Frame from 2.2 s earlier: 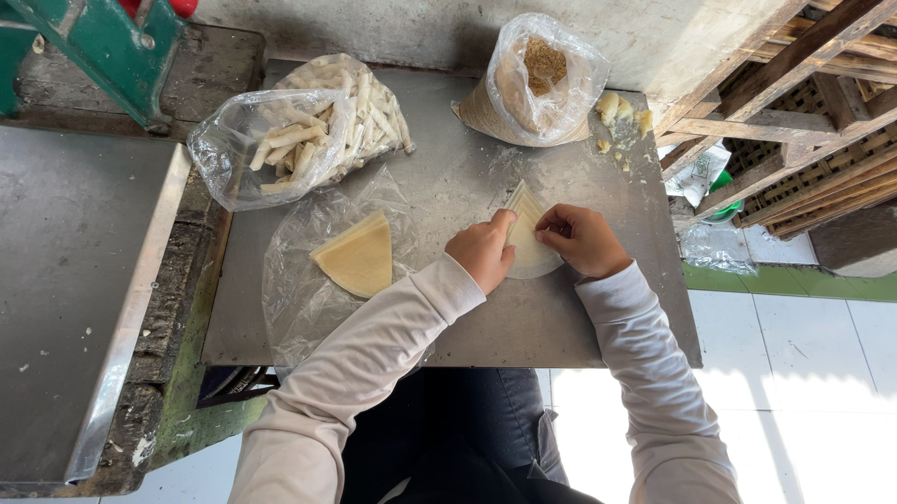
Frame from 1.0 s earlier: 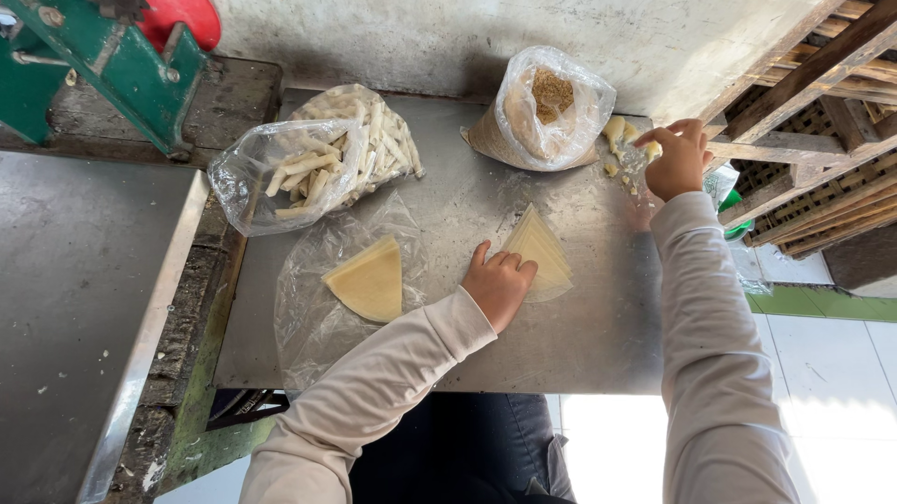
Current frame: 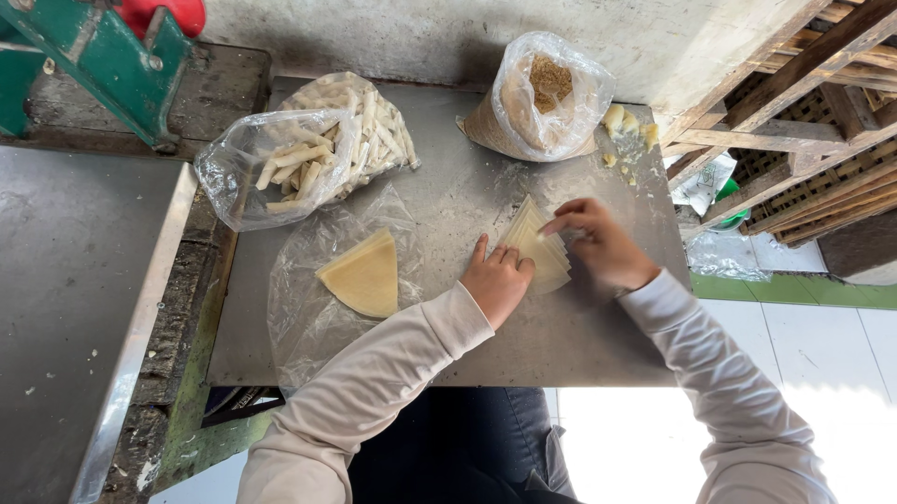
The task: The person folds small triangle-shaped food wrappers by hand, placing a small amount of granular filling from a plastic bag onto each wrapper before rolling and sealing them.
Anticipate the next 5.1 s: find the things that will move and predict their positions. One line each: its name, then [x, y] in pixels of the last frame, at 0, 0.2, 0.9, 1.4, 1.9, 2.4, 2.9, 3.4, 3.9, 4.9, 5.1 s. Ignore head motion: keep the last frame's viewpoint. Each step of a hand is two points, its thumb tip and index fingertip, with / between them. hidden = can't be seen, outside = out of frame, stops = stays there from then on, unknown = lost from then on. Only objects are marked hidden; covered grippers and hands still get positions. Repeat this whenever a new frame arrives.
small clear plastic spoon: hidden hidden hidden hidden hidden hidden [556, 103] [554, 76] [556, 101] [555, 267] [554, 269]
left hand: [516, 276]/[518, 265] [515, 279]/[517, 268] [514, 284]/[516, 267] [513, 283]/[517, 264] [512, 281]/[518, 260] [514, 277]/[519, 261] [498, 282]/[501, 271] [510, 280]/[507, 254] [511, 280]/[514, 254] [512, 283]/[498, 244] [512, 281]/[501, 242]
right hand: [575, 246]/[548, 236] [574, 259]/[529, 243] [569, 247]/[522, 244] [562, 206]/[517, 206] [568, 221]/[521, 219] [567, 199]/[528, 187] [549, 135]/[560, 110] [573, 81]/[569, 76] [577, 106]/[578, 98] [595, 273]/[589, 264] [595, 274]/[589, 267]

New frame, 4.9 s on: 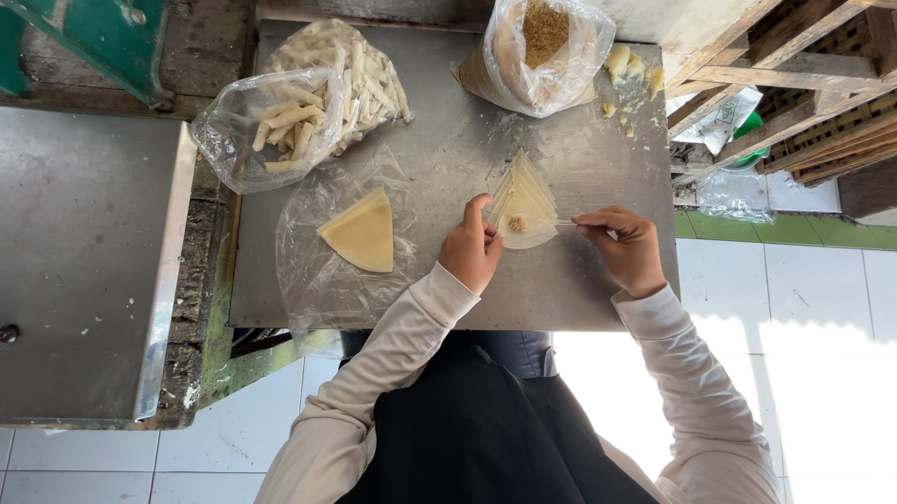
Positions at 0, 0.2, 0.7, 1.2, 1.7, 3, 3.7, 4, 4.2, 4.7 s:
small clear plastic spoon: [544, 223] [542, 226] [618, 162] hidden hidden hidden hidden hidden hidden hidden
left hand: [500, 238]/[487, 200] [500, 236]/[490, 198] [508, 225]/[506, 197] [516, 231]/[517, 200] [518, 235]/[521, 201] [514, 228]/[517, 213] [515, 219]/[518, 211] [516, 224]/[515, 207] [514, 223]/[517, 211] [511, 217]/[515, 204]
right hand: [583, 230]/[578, 221] [583, 231]/[576, 225] [651, 168]/[647, 176] [577, 149]/[596, 133] [554, 232]/[560, 227] [529, 232]/[527, 223] [530, 224]/[531, 218] [526, 223]/[530, 215] [527, 229]/[531, 214] [524, 220]/[529, 208]

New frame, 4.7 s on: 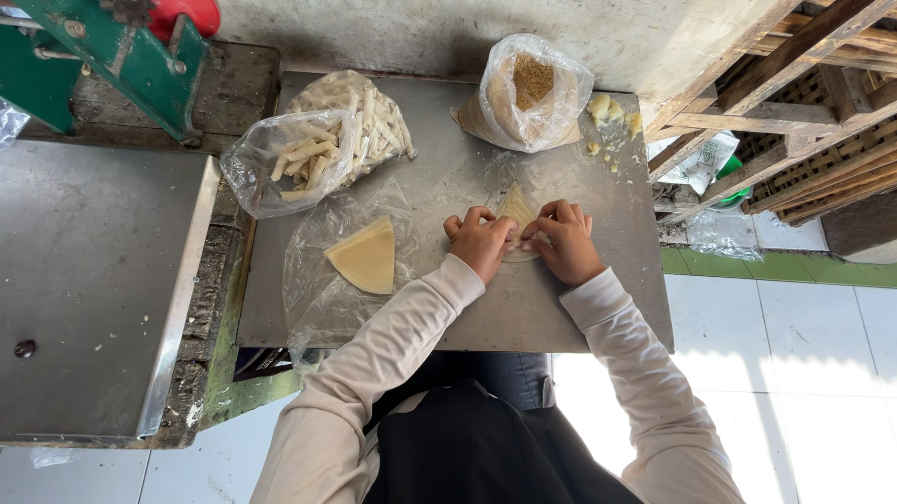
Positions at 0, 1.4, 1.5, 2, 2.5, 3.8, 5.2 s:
clear plastic bag of rolled snacks: [317, 144] [317, 144] [317, 144] [317, 144] [317, 144] [311, 128] [304, 127]
thin triangular pastry wrapper: [517, 232] [514, 221] [513, 219] [502, 208] [434, 180] hidden hidden
left hand: [510, 244]/[513, 232] [511, 234]/[508, 218] [509, 227]/[507, 214] [512, 242]/[485, 182] [514, 222]/[488, 187] [255, 136]/[238, 122] [489, 225]/[474, 202]
right hand: [522, 247]/[527, 236] [518, 230]/[521, 220] [519, 226]/[521, 217] [504, 197]/[508, 187] [447, 186]/[448, 178] [345, 95]/[348, 112] [540, 116]/[552, 104]

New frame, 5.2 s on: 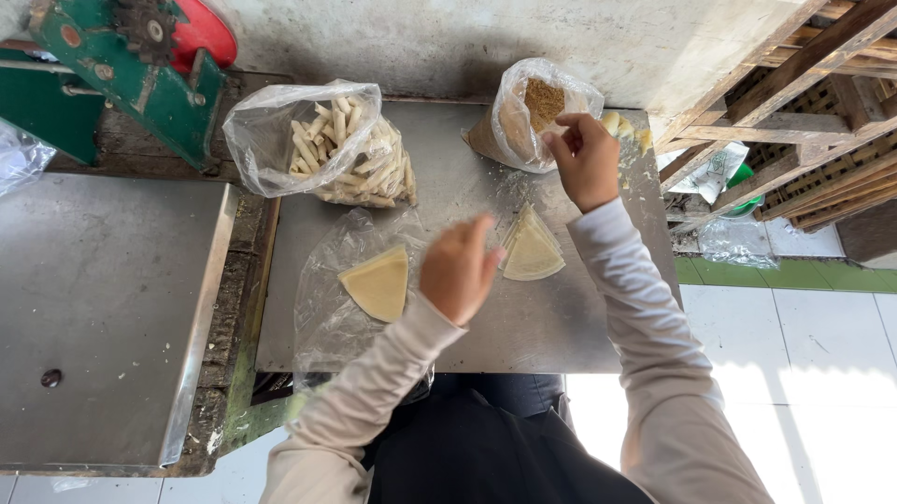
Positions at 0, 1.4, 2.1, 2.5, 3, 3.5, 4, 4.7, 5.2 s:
small clear plastic spoon: [551, 120] [584, 213] [559, 257] [608, 174] hidden hidden hidden hidden hidden
left hand: [502, 244]/[487, 221] [509, 270]/[503, 239] [509, 267]/[503, 239] [515, 260]/[514, 236] [527, 264]/[522, 237] [529, 267]/[526, 239] [529, 268]/[526, 239] [526, 264]/[523, 244] [522, 267]/[526, 250]
right hand: [549, 134]/[560, 122] [638, 204]/[624, 211] [595, 253]/[585, 253] [674, 184]/[649, 187] [595, 187]/[616, 167] [558, 272]/[565, 267] [541, 267]/[537, 258] [533, 262]/[527, 256] [538, 265]/[538, 256]

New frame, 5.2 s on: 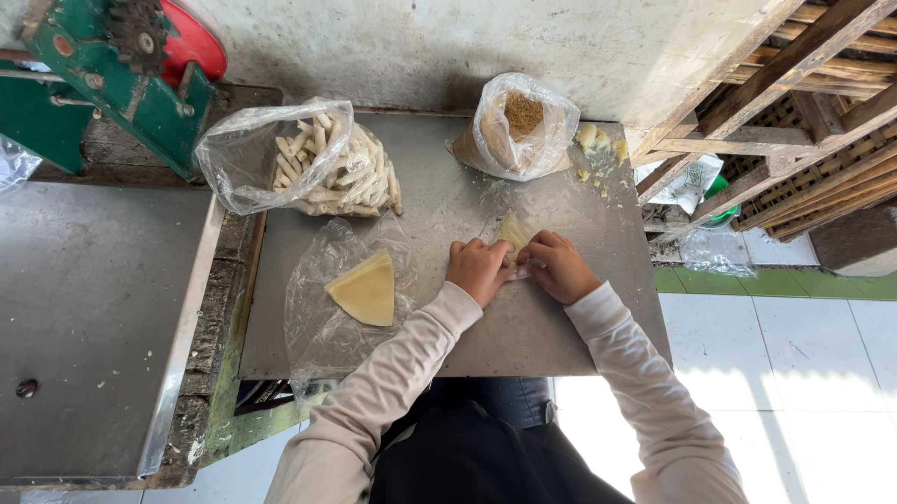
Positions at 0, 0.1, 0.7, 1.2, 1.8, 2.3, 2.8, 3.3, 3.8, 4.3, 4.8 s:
thin triangular pastry wrapper: [514, 255] [514, 254] [514, 247] [513, 244] [499, 227] [497, 196] hidden hidden hidden hidden hidden
left hand: [507, 269]/[511, 252] [508, 268]/[510, 252] [511, 264]/[509, 247] [506, 255]/[502, 238] [508, 265]/[474, 206] [512, 264]/[484, 207] [493, 257]/[476, 218] [492, 264]/[486, 226] stops
right hand: [522, 267]/[523, 258] [521, 271]/[523, 263] [525, 263]/[523, 255] [518, 256]/[522, 247] [503, 196]/[507, 193] [508, 199]/[512, 189] [386, 142]/[388, 116] [540, 127]/[540, 119] [541, 118]/[534, 106] [562, 113]/[549, 114] [573, 108]/[559, 109]

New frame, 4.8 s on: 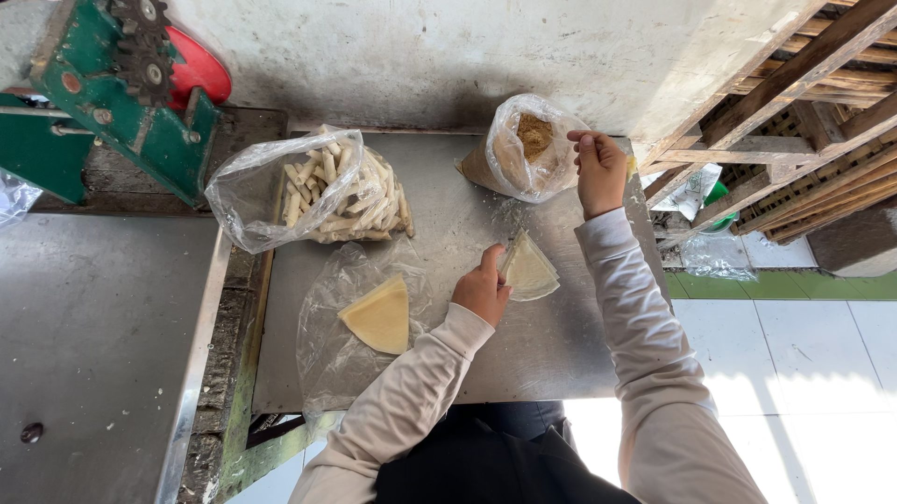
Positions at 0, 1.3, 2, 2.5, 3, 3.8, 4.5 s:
small clear plastic spoon: [552, 140] [549, 283] hidden hidden hidden hidden hidden
left hand: [510, 289]/[500, 248] [504, 289]/[498, 252] [521, 289]/[515, 252] [526, 287]/[518, 250] [522, 285]/[520, 249] [528, 290]/[529, 265] [519, 272]/[517, 254]
right hand: [586, 135]/[572, 135] [589, 283]/[577, 280] [578, 175]/[595, 158] [558, 290]/[565, 284] [537, 291]/[536, 284] [536, 283]/[531, 277] [532, 274]/[539, 267]

